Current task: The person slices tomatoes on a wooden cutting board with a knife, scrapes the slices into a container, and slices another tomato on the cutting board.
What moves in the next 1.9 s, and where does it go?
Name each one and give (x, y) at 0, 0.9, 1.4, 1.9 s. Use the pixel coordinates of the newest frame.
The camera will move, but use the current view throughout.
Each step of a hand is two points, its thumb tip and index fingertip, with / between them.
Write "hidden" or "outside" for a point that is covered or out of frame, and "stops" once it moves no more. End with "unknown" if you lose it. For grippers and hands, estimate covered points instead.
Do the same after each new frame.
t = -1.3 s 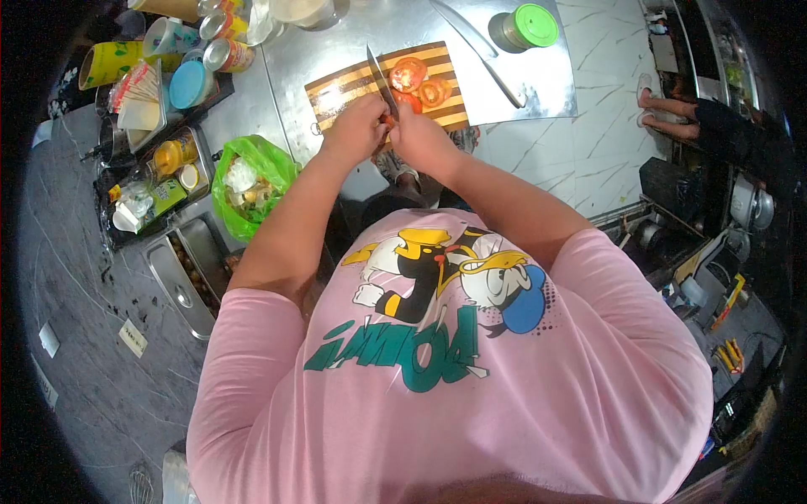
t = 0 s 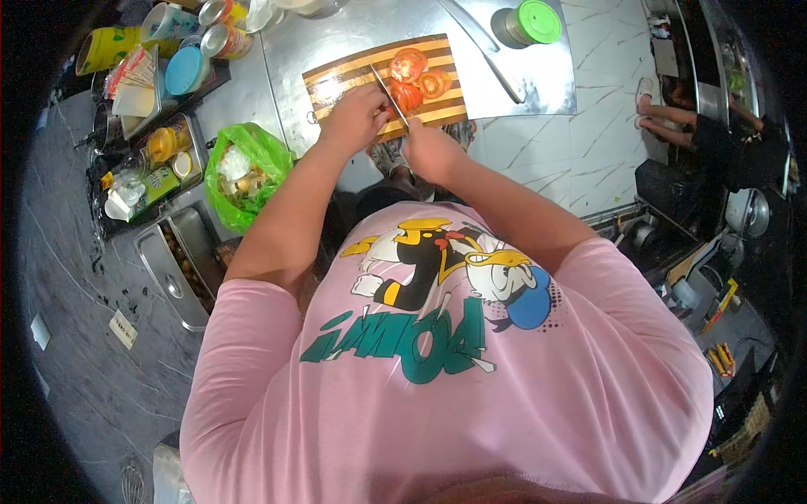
kitchen knife with dark handle: (391, 98) (439, 90) (488, 77) (509, 111)
striped wooden cutting board: (385, 88) (390, 90) (384, 104) (386, 117)
left hand: (389, 112)/(386, 102) (343, 111)/(326, 113) (355, 152)/(344, 159) (327, 141)/(342, 140)
right hand: (407, 140)/(417, 132) (489, 104)/(485, 82) (533, 93)/(531, 75) (544, 144)/(545, 125)

